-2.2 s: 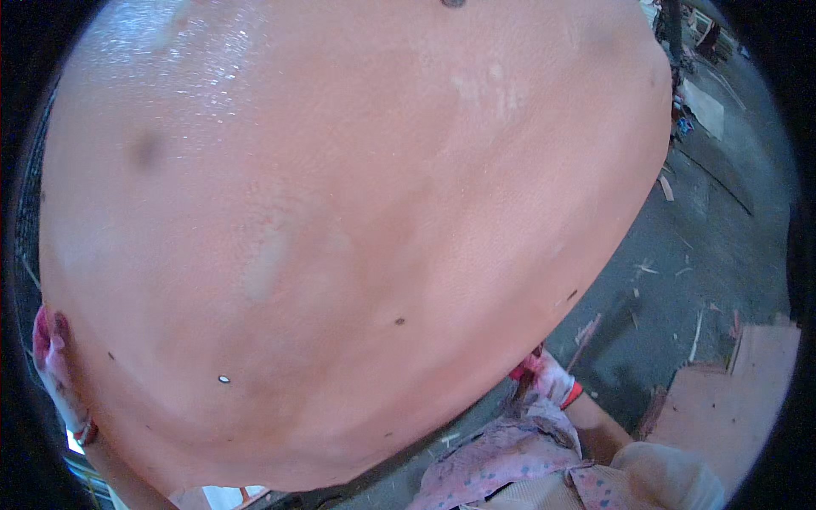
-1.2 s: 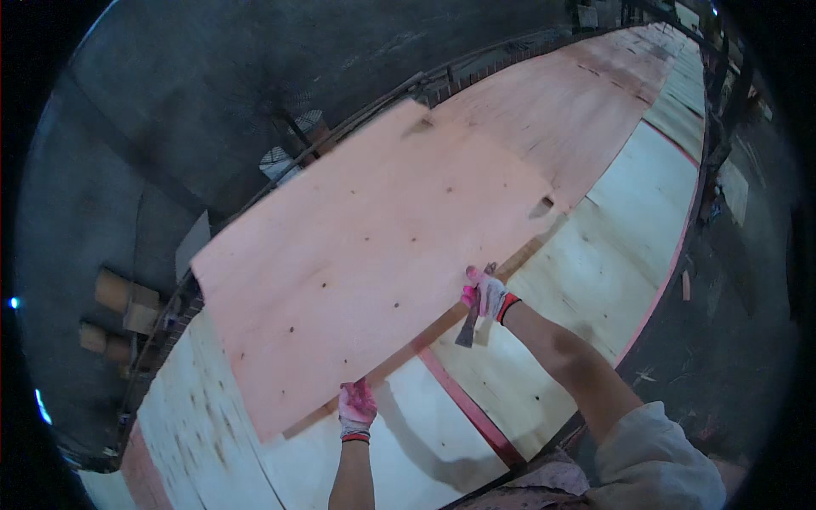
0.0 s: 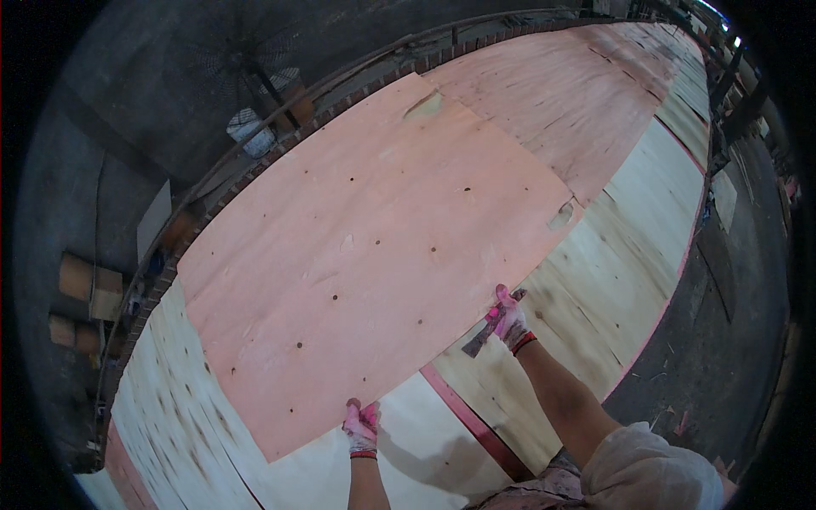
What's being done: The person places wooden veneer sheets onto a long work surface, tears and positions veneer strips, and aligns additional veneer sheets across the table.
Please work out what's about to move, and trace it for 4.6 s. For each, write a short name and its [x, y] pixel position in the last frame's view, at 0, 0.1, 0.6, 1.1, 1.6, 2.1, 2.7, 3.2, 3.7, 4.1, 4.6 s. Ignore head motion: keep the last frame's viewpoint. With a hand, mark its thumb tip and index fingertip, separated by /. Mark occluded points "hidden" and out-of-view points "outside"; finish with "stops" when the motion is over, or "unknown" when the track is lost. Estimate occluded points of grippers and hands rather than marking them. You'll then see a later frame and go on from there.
pink veneer sheet with two holes: [370, 255] [373, 252] [372, 252] [370, 251] [331, 278] [314, 288] [323, 296] stops
glue-stained metal scraper: [490, 326] [490, 325] [486, 321] [486, 319] [494, 319] [498, 325] [550, 390] [524, 448] hidden hidden hidden
left hand: [348, 401]/[357, 399] [351, 399]/[360, 398] [361, 394]/[360, 395] [355, 398]/[361, 397] [357, 396]/[365, 394] [346, 408]/[358, 408] outside outside outside outside outside
right hand: [501, 285]/[496, 293] [504, 285]/[499, 293] [501, 279]/[498, 292] [508, 278]/[501, 282] [515, 277]/[505, 285] [495, 270]/[493, 287] [543, 352]/[543, 361] [514, 450]/[511, 446] unknown

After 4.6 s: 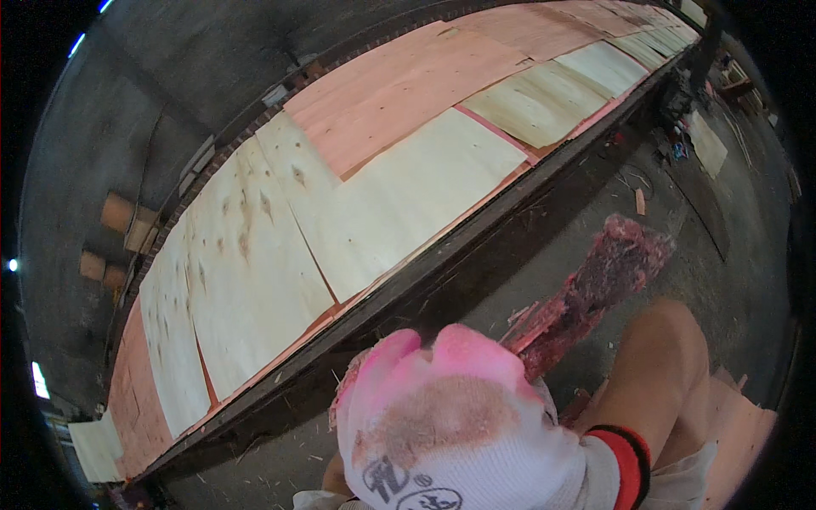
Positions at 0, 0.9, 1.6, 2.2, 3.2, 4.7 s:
glue-stained metal scraper: [567, 312] outside outside outside outside [81, 287]
left hand: [375, 400]/[378, 403] [369, 341]/[364, 349] [422, 390]/[411, 392] outside outside unknown
right hand: [394, 467]/[384, 448] [435, 507]/[447, 507] outside outside outside unknown

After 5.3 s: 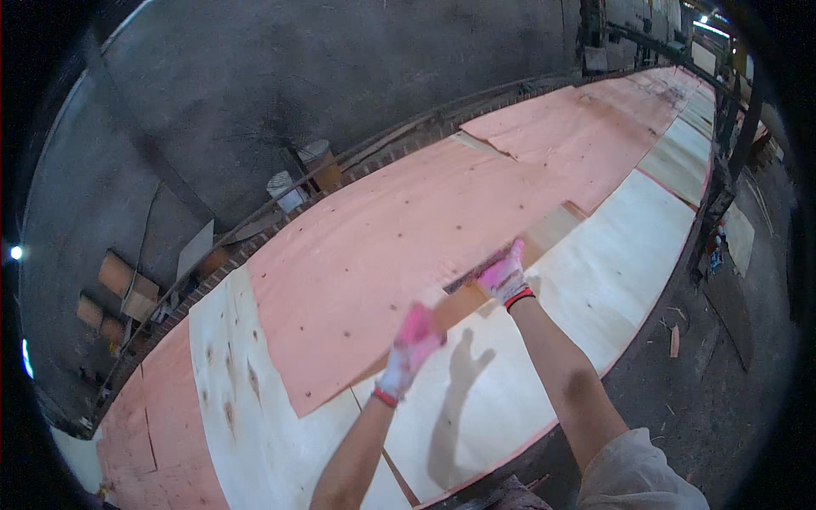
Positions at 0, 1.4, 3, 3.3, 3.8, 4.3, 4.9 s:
pink knotted veneer sheet: [383, 255] [423, 223] outside outside hidden hidden hidden
glue-stained metal scraper: [478, 270] [501, 297] outside outside outside outside outside
left hand: [420, 336]/[419, 313] [370, 374]/[373, 375] outside outside outside outside unknown
right hand: [513, 235]/[481, 231] [511, 271]/[509, 273] outside outside outside outside outside

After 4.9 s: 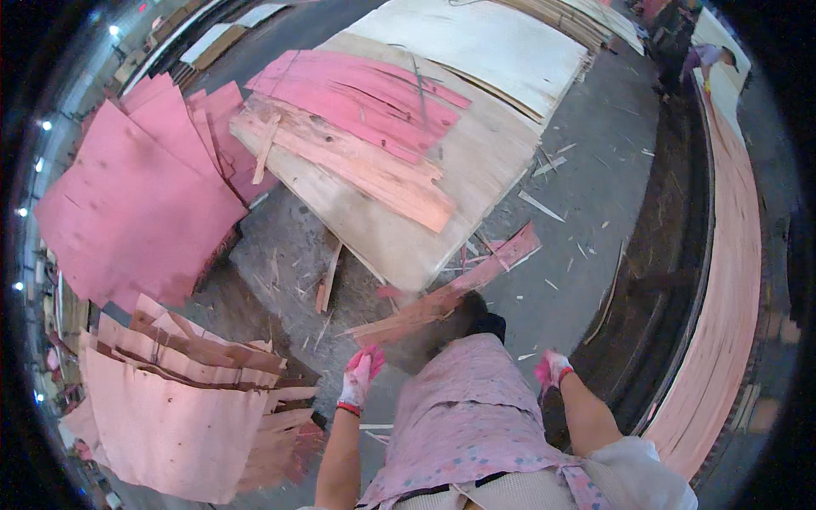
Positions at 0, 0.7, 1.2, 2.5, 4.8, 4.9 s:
glue-stained metal scraper: [544, 382] [469, 221] [463, 199] hidden outside outside
long pink veneer strip: [357, 168] [360, 178] [348, 165] [342, 465] hidden hidden
narrow veneer scrap: [267, 149] [267, 149] [267, 149] [361, 362] [156, 469] hidden
left hand: [367, 354]/[373, 348] [399, 317]/[405, 315] [394, 196]/[405, 197] [387, 499]/[378, 502] outside outside
right hand: [544, 352]/[543, 360] [443, 210]/[450, 214] [455, 205]/[455, 202] [374, 405]/[333, 386] outside outside

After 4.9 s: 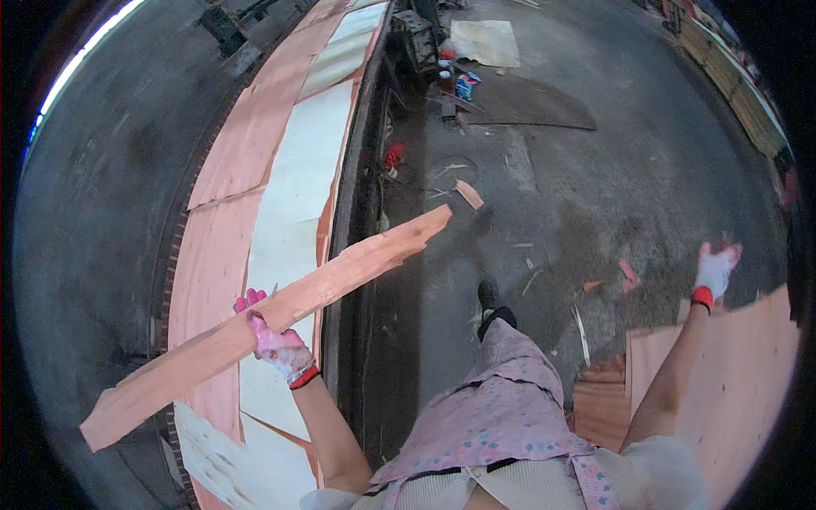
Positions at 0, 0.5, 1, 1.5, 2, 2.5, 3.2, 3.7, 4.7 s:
glue-stained metal scraper: [722, 268] [439, 176] [385, 76] [345, 61] [326, 39] [302, 58] [313, 57] [330, 74] [307, 60]
long pink veneer strip: [270, 315] [317, 199] [306, 118] [316, 87] [317, 60] [305, 78] [309, 80] [293, 91] [321, 117]
rectangular pink veneer piece: hidden hidden hidden hidden hidden hidden hidden [316, 76] [293, 60]
left hand: [246, 318]/[240, 301] [261, 218]/[256, 216] [244, 165]/[246, 164] [322, 81]/[327, 87] [315, 76]/[314, 78] [304, 98]/[307, 100] [319, 81]/[314, 93] [294, 72]/[294, 80] [319, 111]/[320, 120]
right hand: [704, 238]/[722, 237] [444, 138]/[436, 144] [380, 63]/[378, 67] [341, 49]/[340, 52] [321, 41]/[322, 44] [299, 58]/[295, 61] [309, 59]/[312, 61] [324, 72]/[323, 75] [308, 60]/[301, 57]

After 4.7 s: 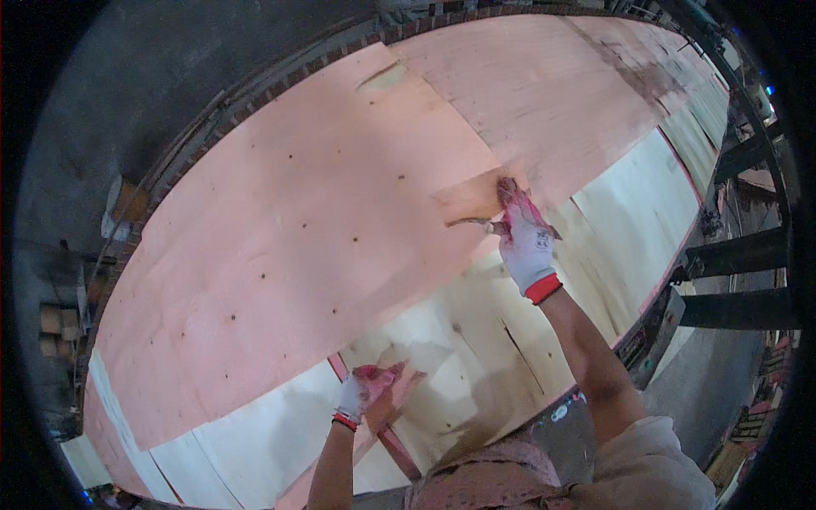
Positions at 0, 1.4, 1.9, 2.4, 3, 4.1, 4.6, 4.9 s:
glue-stained metal scraper: [504, 227] [393, 268] [429, 421] [408, 440] [381, 466] [540, 248] [459, 367] [398, 437]
long pink veneer strip: [357, 440] [367, 416] [357, 450] [351, 446] [319, 474] [321, 466] outside outside
rectangular pink veneer piece: [478, 195] [367, 90] stops
small pink veneer piece: hidden hidden hidden hidden [297, 498] [491, 230] [479, 255] [479, 255]
left hand: [386, 375]/[377, 373] [404, 356]/[396, 352] [348, 382]/[372, 367] [350, 451]/[355, 437] [321, 453]/[325, 449] [321, 454]/[330, 457] outside outside
right hand: [506, 230]/[506, 197] [380, 276]/[382, 253] [410, 401]/[413, 396] [394, 415]/[397, 415] [373, 430]/[369, 429] [524, 223]/[525, 208] [507, 303]/[512, 286] [434, 392]/[435, 375]

